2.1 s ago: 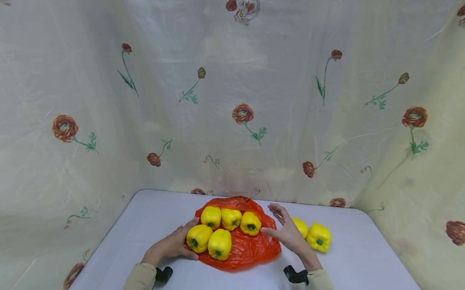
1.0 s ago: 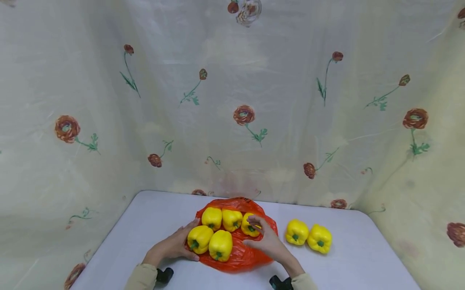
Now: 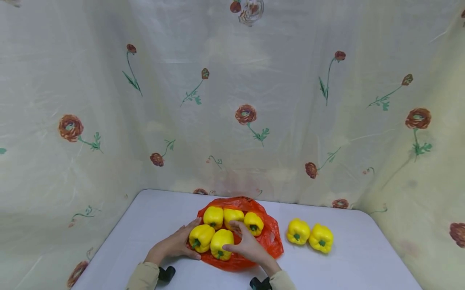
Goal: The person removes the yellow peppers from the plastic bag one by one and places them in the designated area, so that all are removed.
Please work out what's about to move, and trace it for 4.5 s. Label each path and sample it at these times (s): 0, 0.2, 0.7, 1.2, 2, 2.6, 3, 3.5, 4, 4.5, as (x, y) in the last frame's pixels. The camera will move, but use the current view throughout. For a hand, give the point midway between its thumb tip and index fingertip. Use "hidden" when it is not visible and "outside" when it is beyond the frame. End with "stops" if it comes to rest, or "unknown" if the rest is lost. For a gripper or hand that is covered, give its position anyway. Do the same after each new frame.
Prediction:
yellow bell pepper: (222, 244) (222, 244) (222, 244) (221, 244) (224, 243) (227, 239) (230, 236) (241, 229) (256, 221) (272, 216)
right hand: (231, 226) (230, 227) (230, 231) (229, 235) (231, 233) (235, 228) (238, 225) (247, 219) (262, 212) (276, 209)

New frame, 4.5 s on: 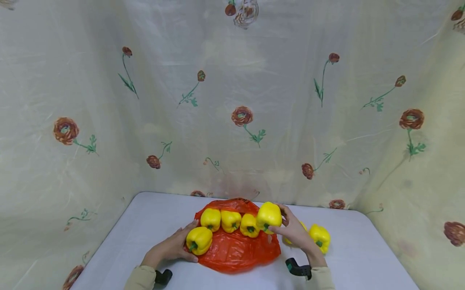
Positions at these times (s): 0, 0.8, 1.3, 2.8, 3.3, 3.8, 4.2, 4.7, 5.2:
yellow bell pepper: (269, 217) (300, 215) (321, 218) (349, 238) (345, 243) (342, 246) stops
right hand: (273, 210) (302, 207) (324, 211) (350, 227) (348, 232) (344, 235) (343, 237) (344, 234) (348, 231)

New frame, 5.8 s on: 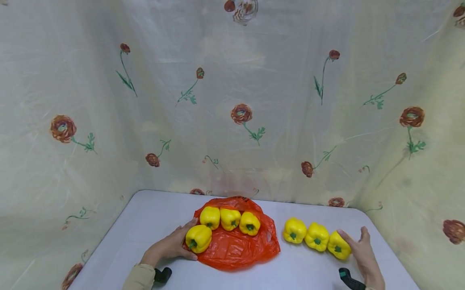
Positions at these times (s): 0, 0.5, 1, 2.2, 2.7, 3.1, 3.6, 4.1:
right hand: (350, 222) (338, 211) (315, 205) (261, 206) (246, 212) (238, 215) (225, 218) (214, 223)

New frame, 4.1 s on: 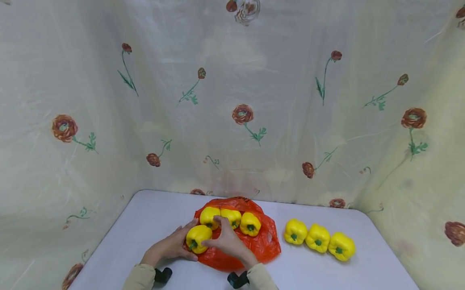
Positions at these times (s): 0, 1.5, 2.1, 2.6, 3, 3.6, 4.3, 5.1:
yellow bell pepper: (198, 239) (199, 239) (205, 236) (207, 235) (212, 233) (227, 225) (247, 221) (285, 221)
right hand: (215, 223) (211, 231) (216, 228) (218, 227) (223, 224) (236, 217) (255, 216) (291, 215)

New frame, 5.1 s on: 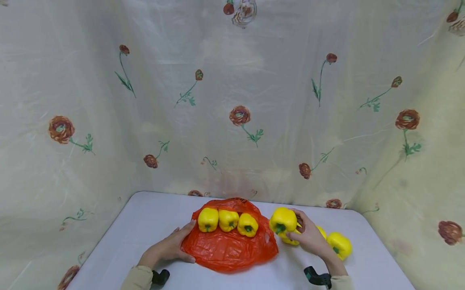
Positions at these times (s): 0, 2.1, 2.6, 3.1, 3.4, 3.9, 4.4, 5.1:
yellow bell pepper: (283, 222) (368, 250) (366, 253) stops
right hand: (288, 215) (371, 245) unknown

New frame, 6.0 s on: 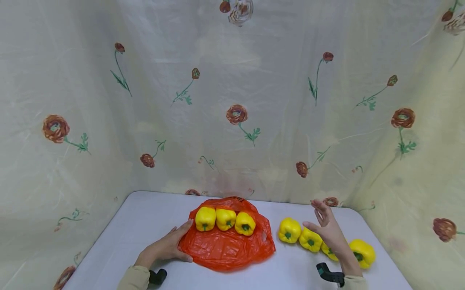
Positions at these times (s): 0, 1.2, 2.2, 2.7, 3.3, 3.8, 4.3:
right hand: (309, 206) (267, 216) (251, 214) (249, 213) (249, 215) (250, 218) (249, 222)

